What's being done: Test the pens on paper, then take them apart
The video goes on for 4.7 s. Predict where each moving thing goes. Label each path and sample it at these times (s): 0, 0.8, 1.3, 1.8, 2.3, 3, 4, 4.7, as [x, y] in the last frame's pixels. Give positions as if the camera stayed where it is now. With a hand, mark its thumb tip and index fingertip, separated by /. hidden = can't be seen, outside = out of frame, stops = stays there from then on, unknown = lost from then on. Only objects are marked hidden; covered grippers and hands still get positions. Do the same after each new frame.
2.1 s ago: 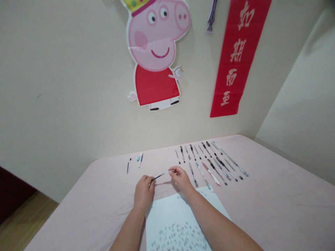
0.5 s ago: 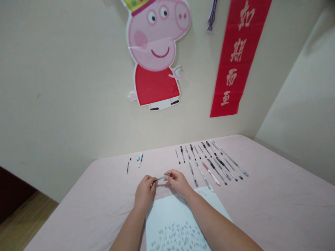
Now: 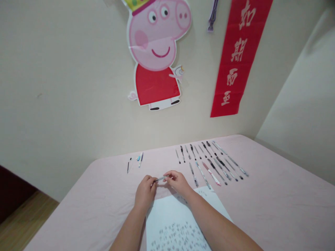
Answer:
right hand: [164, 178]/[164, 177] [167, 176]/[167, 180] [167, 176]/[168, 181] [167, 176]/[169, 183] [167, 175]/[169, 185] [166, 178]/[167, 181] [165, 176]/[162, 174] [168, 172]/[166, 171]

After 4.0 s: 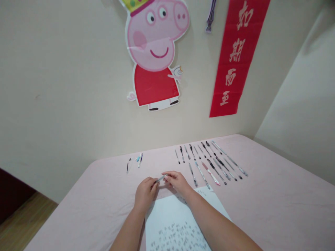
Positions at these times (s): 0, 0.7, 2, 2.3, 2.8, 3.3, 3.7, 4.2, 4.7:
clear grey gel pen: [161, 178] [164, 177] [184, 170] [191, 191] [194, 196] [193, 196] [194, 196] [189, 189] [189, 191]
left hand: [158, 183]/[160, 183] [160, 183]/[162, 186] [168, 203]/[168, 190] stops
right hand: [164, 177]/[162, 175] [167, 172]/[165, 172] [175, 172]/[172, 175] [178, 192]/[176, 193] [187, 203]/[184, 204] [187, 203]/[184, 205] [187, 202]/[184, 204] [186, 202]/[182, 201] [186, 202]/[182, 202]

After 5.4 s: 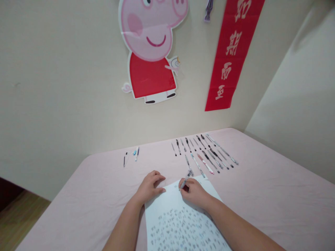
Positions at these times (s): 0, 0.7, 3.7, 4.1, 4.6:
left hand: [165, 190]/[166, 180] [165, 191]/[166, 180] [168, 193]/[172, 185] [169, 189]/[174, 184] [169, 193]/[175, 190]

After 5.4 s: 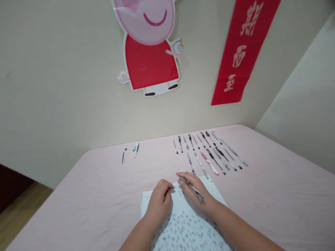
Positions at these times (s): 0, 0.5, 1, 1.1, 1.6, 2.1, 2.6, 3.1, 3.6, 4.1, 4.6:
clear grey gel pen: [192, 188] [188, 176] [184, 170] [185, 169] [188, 164] stops
white pen with blue end: [136, 152] [136, 152] [136, 152] [136, 152] [136, 152] [135, 146] [137, 145] [155, 155] [161, 163] [161, 165] [158, 161]
blue ink refill: [138, 148] [138, 148] [138, 148] [138, 148] [138, 148] [137, 143] [140, 143] [159, 149] [171, 156] [171, 156] [166, 160]
light blue pen cap: [134, 149] [134, 149] [134, 149] [134, 149] [134, 149] hidden hidden hidden hidden hidden [156, 171]
left hand: [167, 193]/[173, 192] [167, 194]/[174, 192] [168, 195]/[174, 194] [167, 193]/[173, 192] [145, 165]/[149, 161] [140, 150]/[139, 146] [140, 148]/[141, 146] [150, 162]/[157, 158] [155, 170]/[160, 169] [158, 170]/[163, 169] [157, 167]/[159, 166]
right hand: [181, 182]/[176, 176] [185, 164]/[180, 161] [183, 162]/[181, 161] [179, 164]/[177, 163] [167, 195]/[166, 195] [166, 194]/[164, 196] [166, 194]/[163, 195] [167, 192]/[164, 196] [167, 190]/[164, 196] [170, 180]/[165, 181] [169, 157]/[169, 158]

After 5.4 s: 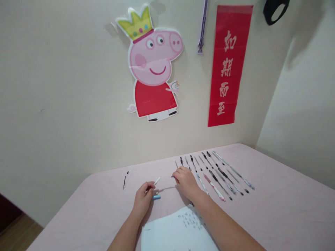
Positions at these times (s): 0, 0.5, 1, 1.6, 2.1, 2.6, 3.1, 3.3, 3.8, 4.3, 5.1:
white pen with blue end: [155, 183] [156, 183] [155, 184] [156, 187] [151, 184] [157, 190] [152, 185] [154, 185] [155, 186] [155, 185] [160, 187]
blue ink refill: [169, 177] [168, 177] [167, 180] [164, 184] hidden hidden hidden hidden hidden hidden hidden
left hand: [153, 190]/[155, 189] [151, 191]/[154, 188] [150, 192]/[154, 189] [153, 192]/[156, 187] [153, 190]/[155, 185] [157, 194]/[160, 193] [159, 185]/[159, 184] [163, 186]/[161, 184] [163, 186]/[163, 185] [156, 187]/[158, 187] [160, 190]/[163, 189]
right hand: [176, 177]/[174, 179] [175, 178]/[173, 180] [175, 180]/[173, 182] [169, 179]/[164, 174] [169, 187]/[165, 189] [169, 189]/[166, 190] [164, 192]/[162, 189] [162, 194]/[161, 190] [164, 190]/[162, 190] [167, 184]/[164, 183] [166, 187]/[163, 188]

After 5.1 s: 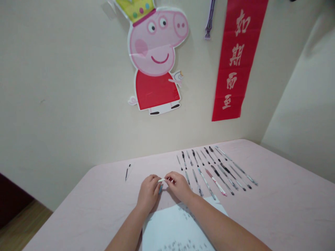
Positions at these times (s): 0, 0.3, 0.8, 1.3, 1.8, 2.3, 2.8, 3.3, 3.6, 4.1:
white pen with blue end: [161, 181] [161, 181] [161, 181] [162, 182] [162, 183] [156, 178] [166, 181] [186, 173] [189, 178] [203, 208]
left hand: [160, 183]/[164, 182] [160, 184]/[163, 183] [159, 184]/[163, 183] [159, 185]/[164, 184] [159, 185]/[164, 183] [158, 180]/[159, 182] [167, 186]/[166, 185] [178, 211]/[178, 206] stops
right hand: [167, 180]/[164, 181] [167, 181]/[164, 182] [167, 180]/[166, 181] [167, 182]/[166, 183] [167, 182]/[166, 185] [168, 182]/[162, 176] [170, 182]/[161, 173] [178, 168]/[174, 167] [177, 185]/[177, 191] [196, 220]/[193, 221]

